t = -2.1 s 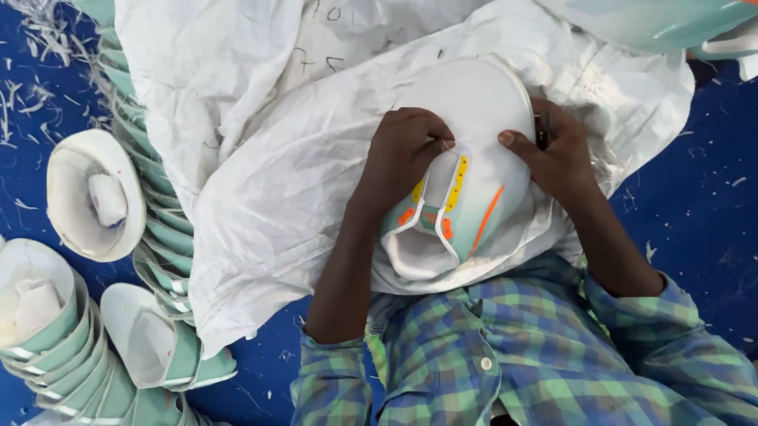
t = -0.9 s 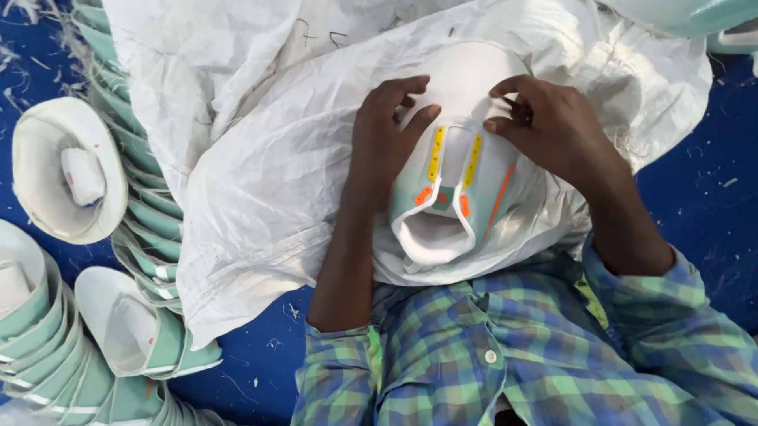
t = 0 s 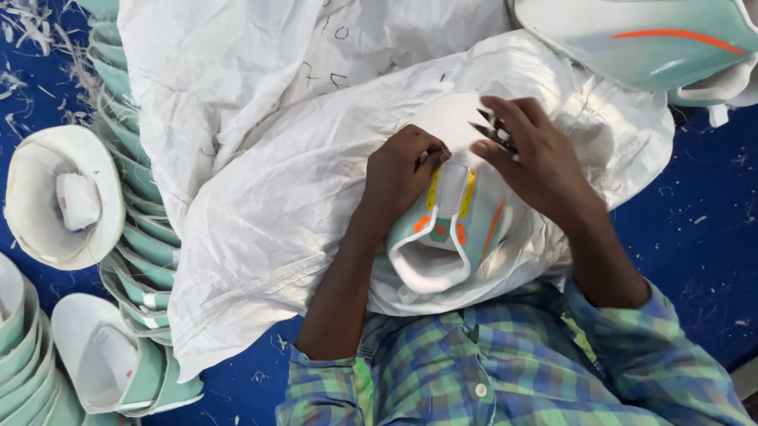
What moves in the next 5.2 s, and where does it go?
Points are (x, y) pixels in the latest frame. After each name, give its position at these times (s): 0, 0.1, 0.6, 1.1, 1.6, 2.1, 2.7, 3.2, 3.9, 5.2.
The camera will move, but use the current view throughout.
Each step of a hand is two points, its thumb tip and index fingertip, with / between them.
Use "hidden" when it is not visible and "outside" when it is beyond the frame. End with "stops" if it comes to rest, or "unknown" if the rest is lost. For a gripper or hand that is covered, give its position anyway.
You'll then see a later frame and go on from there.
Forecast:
white and mint shoe upper with orange stripes: (452, 189) (453, 189) (460, 190) (457, 190) (456, 190) (455, 185) (448, 167) (415, 165) (462, 168) (445, 144)
small dark thread snips: (495, 133) (510, 153) (511, 171) (499, 165) (489, 163) (490, 156) (457, 236) (516, 189) (513, 241) (487, 188)
bunch of white thread scraps: hidden hidden hidden hidden (427, 130) (356, 139) (236, 154) (162, 357) hidden hidden
left hand: (446, 156)/(442, 151) (447, 153)/(443, 149) (466, 169)/(463, 155) (468, 162)/(459, 157) (447, 135)/(445, 139) (369, 111)/(370, 114) (213, 153)/(223, 152) (84, 348)/(95, 322) (412, 196)/(410, 170) (465, 180)/(446, 189)
right hand: (476, 146)/(483, 118) (493, 161)/(495, 127) (490, 180)/(494, 161) (480, 173)/(488, 163) (474, 174)/(484, 154) (473, 167)/(485, 151) (446, 258)/(431, 209) (494, 212)/(494, 178) (478, 236)/(486, 219) (464, 192)/(474, 176)

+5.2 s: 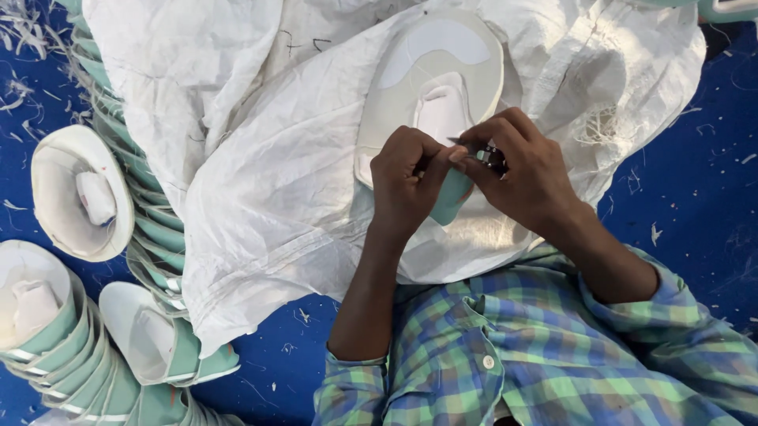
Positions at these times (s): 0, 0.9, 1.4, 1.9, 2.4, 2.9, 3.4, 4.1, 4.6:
white and mint shoe upper with orange stripes: (431, 109) (442, 108) (439, 105) (439, 109) (444, 104) (443, 105) (450, 101) (390, 98) (478, 43)
small dark thread snips: (483, 153) (508, 166) (498, 137) (508, 156) (497, 158) (485, 158) (528, 138) (503, 156) (564, 121)
left hand: (456, 147)/(435, 159) (457, 155)/(453, 144) (459, 164)/(453, 145) (468, 162)/(458, 143) (450, 148)/(445, 147) (461, 159)/(459, 154) (442, 148)/(438, 130) (340, 158)/(352, 153) (350, 179)/(308, 146)
right hand: (458, 160)/(468, 141) (504, 133)/(478, 111) (484, 155)/(488, 122) (486, 169)/(501, 137) (478, 172)/(493, 141) (474, 169)/(483, 148) (498, 150)/(507, 128) (487, 148)/(476, 102) (524, 122)/(533, 109)

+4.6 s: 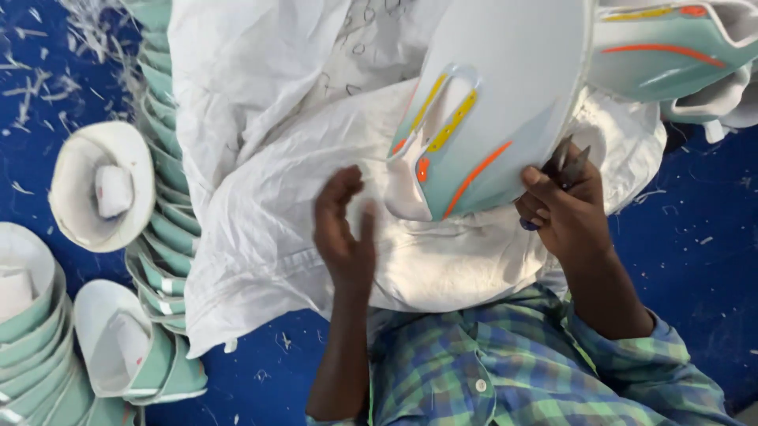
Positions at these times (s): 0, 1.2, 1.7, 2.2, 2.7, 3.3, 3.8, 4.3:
white and mint shoe upper with orange stripes: (495, 106) (444, 119) (379, 97) (373, 102) (424, 149) (411, 144) (427, 150) (420, 154)
small dark thread snips: (561, 175) (528, 182) (527, 170) (497, 182) (512, 181) (540, 176) (525, 163) (540, 164)
left hand: (372, 203)/(340, 170) (443, 226)/(421, 195) (420, 210)/(391, 178) (428, 215)/(395, 182) (425, 226)/(400, 177) (430, 225)/(393, 179) (434, 234)/(403, 182) (420, 234)/(393, 182)
right hand: (528, 173)/(536, 163) (506, 174)/(508, 151) (488, 191)/(498, 140) (462, 190)/(472, 170) (471, 191)/(477, 171) (529, 159)/(515, 163) (501, 165)/(491, 151) (535, 148)/(526, 156)

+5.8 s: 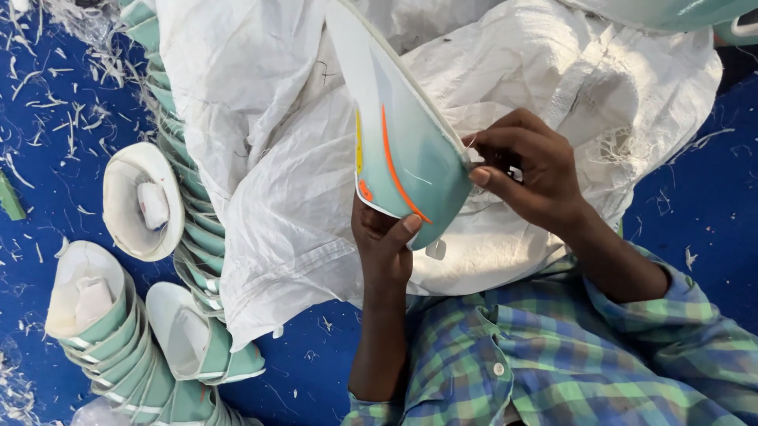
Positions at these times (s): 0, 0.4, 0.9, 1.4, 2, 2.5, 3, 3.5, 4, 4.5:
white and mint shoe upper with orange stripes: (405, 133) (404, 127) (368, 113) (387, 144) (392, 152) (393, 153) (399, 162) (392, 161) (422, 198) (452, 175)
small dark thread snips: (502, 167) (501, 156) (496, 167) (512, 160) (574, 119) (487, 183) (511, 163) (507, 179) (519, 131) (545, 192)
left hand: (417, 219)/(388, 167) (433, 223)/(390, 171) (441, 214)/(391, 179) (392, 222)/(368, 176) (414, 213)/(401, 183) (347, 210)/(372, 180) (443, 241)/(394, 182) (352, 217)/(337, 183) (282, 192)/(307, 162) (395, 154)/(368, 117)
right hand: (474, 171)/(474, 140) (469, 166)/(483, 145) (452, 183)/(471, 152) (477, 157)/(473, 142) (532, 104)/(540, 100) (456, 194)/(453, 165) (470, 163)/(471, 156) (466, 181)/(473, 160) (486, 152)/(491, 111) (512, 198)/(526, 179)

